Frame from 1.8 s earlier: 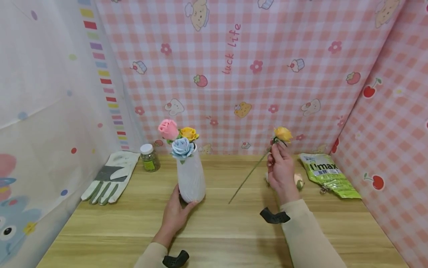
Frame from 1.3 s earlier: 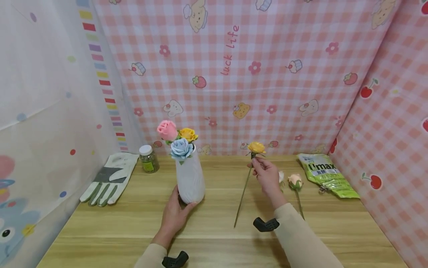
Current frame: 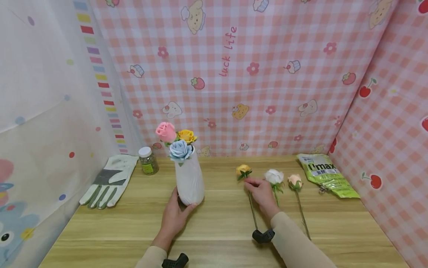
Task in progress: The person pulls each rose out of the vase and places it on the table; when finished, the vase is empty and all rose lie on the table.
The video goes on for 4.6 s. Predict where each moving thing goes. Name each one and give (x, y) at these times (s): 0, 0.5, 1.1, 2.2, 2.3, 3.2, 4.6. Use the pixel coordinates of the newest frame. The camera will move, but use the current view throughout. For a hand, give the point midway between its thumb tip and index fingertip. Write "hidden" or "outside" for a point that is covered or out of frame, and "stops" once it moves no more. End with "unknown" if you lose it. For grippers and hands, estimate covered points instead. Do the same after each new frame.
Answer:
light blue rose: (180, 151) (180, 151) (180, 151) (180, 151) (180, 151) (180, 151) (184, 133)
right hand: (242, 179) (243, 180) (243, 182) (245, 181) (245, 177) (188, 154) (183, 143)

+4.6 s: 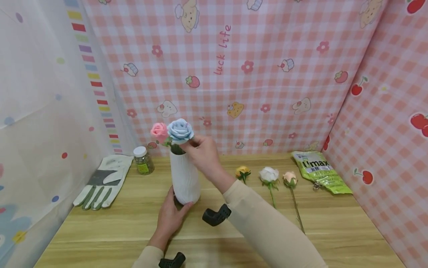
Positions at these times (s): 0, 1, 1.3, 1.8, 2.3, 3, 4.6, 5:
light blue rose: (180, 132) (188, 137) (193, 133) (196, 127) (194, 126) (196, 122) (283, 125) (251, 133)
right hand: (179, 142) (184, 149) (186, 146) (189, 142) (188, 141) (190, 136) (262, 131) (244, 146)

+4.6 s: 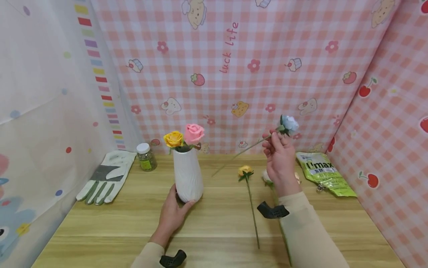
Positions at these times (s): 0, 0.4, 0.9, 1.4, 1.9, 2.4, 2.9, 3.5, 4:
light blue rose: (288, 125) (255, 132) (232, 149) (231, 163) (233, 168) (238, 170) stops
right hand: (268, 132) (248, 146) (228, 163) (227, 175) (229, 179) (234, 181) (234, 182) (223, 165) (199, 151)

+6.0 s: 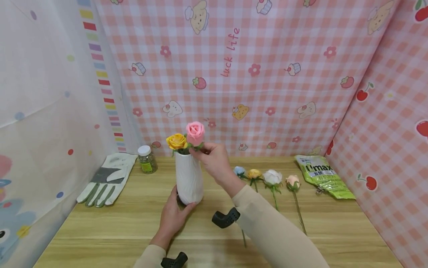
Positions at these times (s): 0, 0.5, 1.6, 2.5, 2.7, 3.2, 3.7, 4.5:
pink rose: (195, 134) (205, 124) (265, 108) (285, 126) (265, 135) (238, 149) (230, 161) (225, 168)
right hand: (190, 148) (196, 138) (243, 119) (270, 139) (256, 148) (235, 162) (229, 173) (223, 180)

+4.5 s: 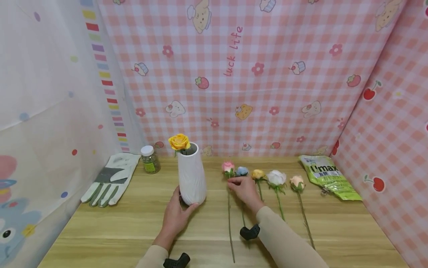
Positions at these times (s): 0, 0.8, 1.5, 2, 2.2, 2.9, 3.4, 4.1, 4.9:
golden yellow rose: (179, 142) (179, 142) (179, 142) (179, 142) (179, 142) (181, 146) (186, 142) (190, 141) (205, 129)
right hand: (226, 180) (225, 182) (218, 155) (189, 145) (184, 147) (183, 150) (186, 153) (188, 151) (199, 137)

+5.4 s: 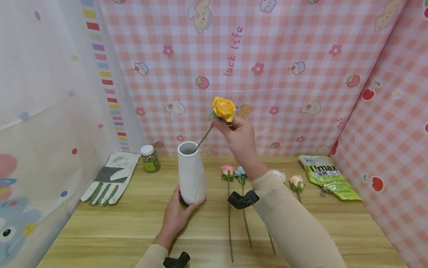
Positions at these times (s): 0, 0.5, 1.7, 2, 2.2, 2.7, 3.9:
golden yellow rose: (223, 109) (261, 107) (257, 146) (235, 153) (226, 154) (216, 162) (213, 174)
right hand: (214, 120) (243, 115) (249, 154) (230, 163) (223, 163) (215, 172) (210, 179)

